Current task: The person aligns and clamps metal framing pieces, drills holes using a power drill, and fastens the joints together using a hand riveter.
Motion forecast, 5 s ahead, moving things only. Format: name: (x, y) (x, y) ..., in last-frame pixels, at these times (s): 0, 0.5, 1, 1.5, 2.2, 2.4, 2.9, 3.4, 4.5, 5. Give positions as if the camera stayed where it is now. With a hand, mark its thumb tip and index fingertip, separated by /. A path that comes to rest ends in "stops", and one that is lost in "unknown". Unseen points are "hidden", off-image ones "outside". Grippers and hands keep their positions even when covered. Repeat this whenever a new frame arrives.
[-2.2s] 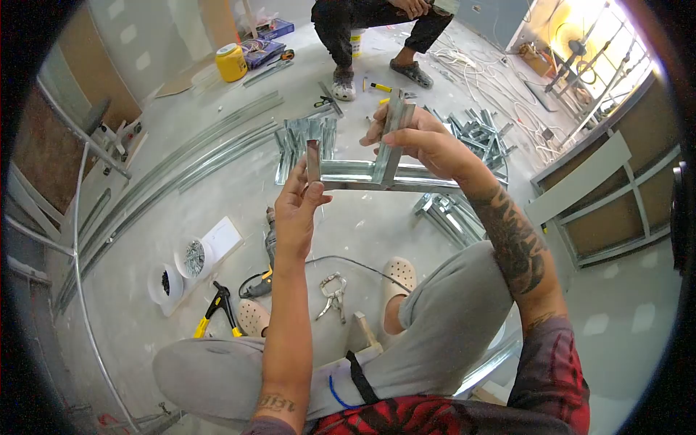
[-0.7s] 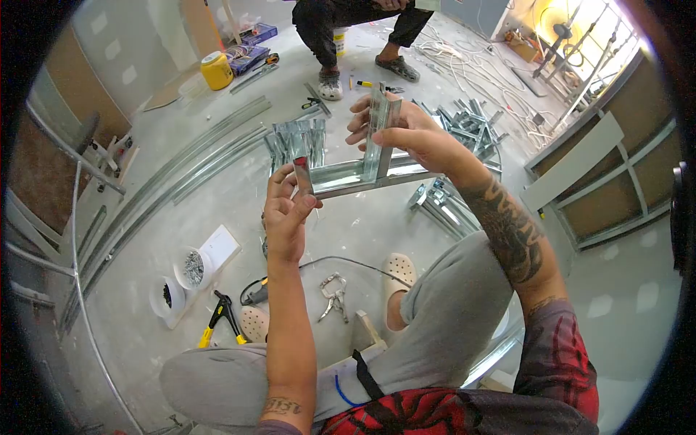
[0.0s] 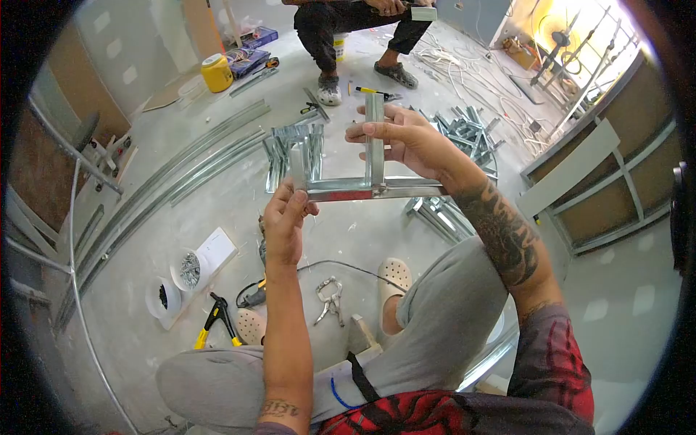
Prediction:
F-shaped metal framing bracket: (374, 187) (379, 189) (344, 163) (349, 164) (377, 196) (378, 197) (377, 199) (377, 199) (400, 220) (513, 141)
left hand: (302, 195)/(302, 175) (308, 193)/(314, 181) (357, 212)/(319, 174) (373, 215)/(331, 186) (313, 198)/(312, 176) (308, 197)/(311, 176) (300, 198)/(310, 175) (302, 201)/(308, 176) (362, 249)/(367, 254) (481, 165)/(474, 178)
right hand: (370, 121)/(357, 116) (377, 109)/(358, 123) (379, 103)/(359, 109) (381, 100)/(361, 102) (370, 122)/(373, 128) (370, 120)/(374, 131) (367, 122)/(375, 134) (367, 120)/(374, 128) (362, 304)/(363, 284) (374, 228)/(377, 212)

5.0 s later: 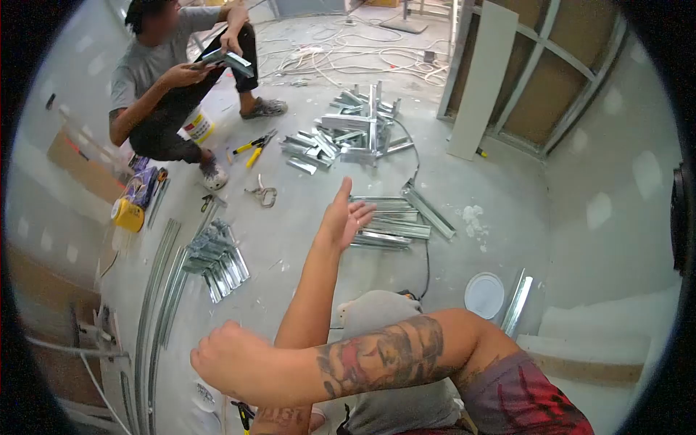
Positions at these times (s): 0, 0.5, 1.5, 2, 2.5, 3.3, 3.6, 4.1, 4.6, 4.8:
F-shaped metal framing bracket: (372, 122) (372, 122) hidden hidden (362, 136) stops
left hand: (346, 183)/(355, 195) (293, 304)/(297, 295) unknown
right hand: (227, 375)/(220, 363) (216, 403)/(210, 388) unknown

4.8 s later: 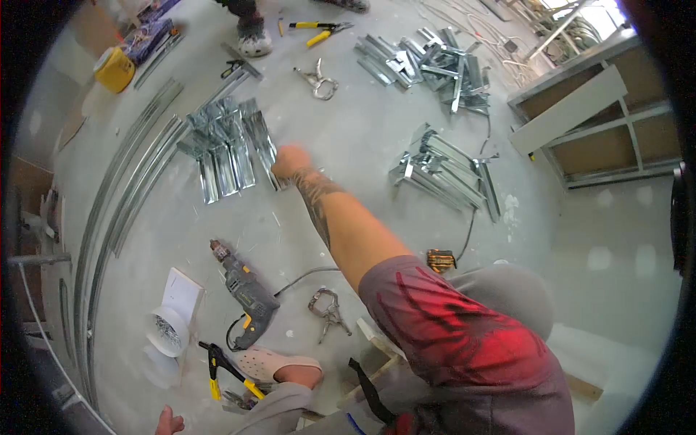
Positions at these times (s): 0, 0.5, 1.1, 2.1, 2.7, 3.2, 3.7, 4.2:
F-shaped metal framing bracket: (262, 144) (339, 126) (260, 2) outside (193, 427) (181, 425) (171, 387) (333, 112)
left hand: outside/(167, 410) outside unknown
right hand: (278, 165)/(283, 162) (350, 154)/(350, 155) (274, 129)/(293, 29) outside/(123, 431) outside/(125, 391) outside/(145, 392) (178, 407)/(134, 341) (449, 92)/(425, 57)

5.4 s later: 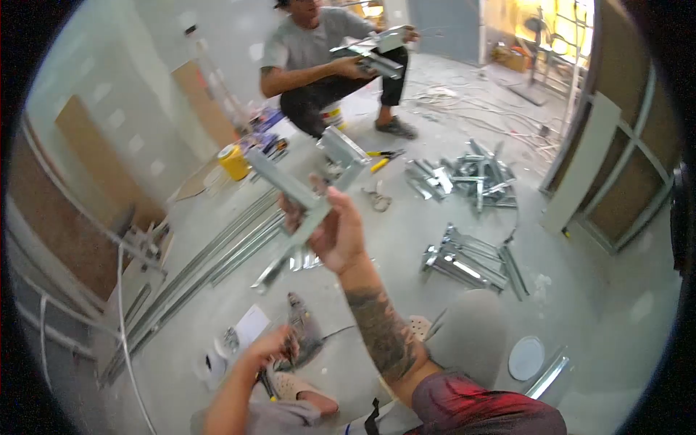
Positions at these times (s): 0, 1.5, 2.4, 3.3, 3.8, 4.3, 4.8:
F-shaped metal framing bracket: (315, 209) (231, 304) (232, 308) (232, 303) (254, 299) (362, 292) (372, 301)
silver locking C-clamp pliers: (289, 346) (218, 336) (224, 331) (217, 325) (236, 312) (349, 292) (348, 297)
left hand: (289, 328)/(295, 337) (223, 351)/(210, 328) (225, 345)/(216, 338) (213, 339)/(212, 326) (230, 324)/(232, 316) (335, 291)/(342, 288) (316, 312)/(309, 292)
right hand: (332, 190)/(312, 178) (227, 294)/(217, 275) (223, 301)/(220, 278) (221, 298)/(225, 281) (367, 296)/(362, 276) (394, 307)/(393, 300) (382, 304)/(381, 299)

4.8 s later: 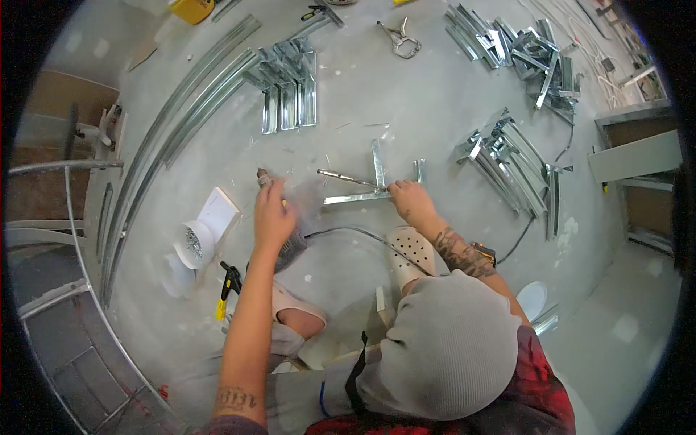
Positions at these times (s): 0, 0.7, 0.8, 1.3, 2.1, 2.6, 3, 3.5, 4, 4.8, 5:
gray and yellow corded power drill: (285, 226) (269, 225) (275, 240) (344, 240) (348, 233) (365, 232) (368, 227) (371, 227) (374, 221) stops
left hand: (296, 210)/(286, 180) (269, 270)/(246, 213) (271, 288)/(254, 224) (337, 285)/(326, 229) (334, 275)/(330, 221) (357, 263)/(352, 212) (355, 259)/(350, 210) (356, 256)/(346, 211) (362, 249)/(349, 205) (363, 242)/(342, 211) (364, 239)/(339, 212)

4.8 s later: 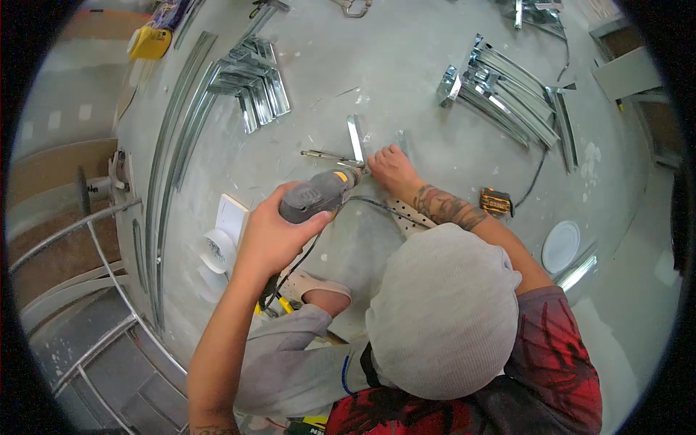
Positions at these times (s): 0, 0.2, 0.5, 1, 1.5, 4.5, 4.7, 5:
F-shaped metal framing bracket: (360, 165) (362, 165) (364, 162) (366, 162) (365, 162) (329, 211) stops
gray and yellow corded power drill: (316, 197) (311, 198) (312, 201) (319, 206) (318, 226) (253, 267) stops
black hand riveter with yellow grips: (274, 301) (274, 301) (274, 301) (274, 301) (274, 301) (255, 274) (237, 283) (132, 289)
left hand: (325, 217)/(305, 191) (324, 215)/(303, 193) (328, 218)/(305, 190) (341, 230)/(316, 187) (342, 242)/(327, 194) (244, 291)/(241, 290) (231, 300)/(227, 297) (142, 335)/(132, 335)
right hand: (377, 168)/(378, 167) (378, 169)/(378, 166) (378, 168)/(378, 166) (378, 166)/(378, 165) (377, 168)/(378, 167) (507, 136)/(514, 101) (139, 394)/(64, 322) (178, 381)/(151, 311)

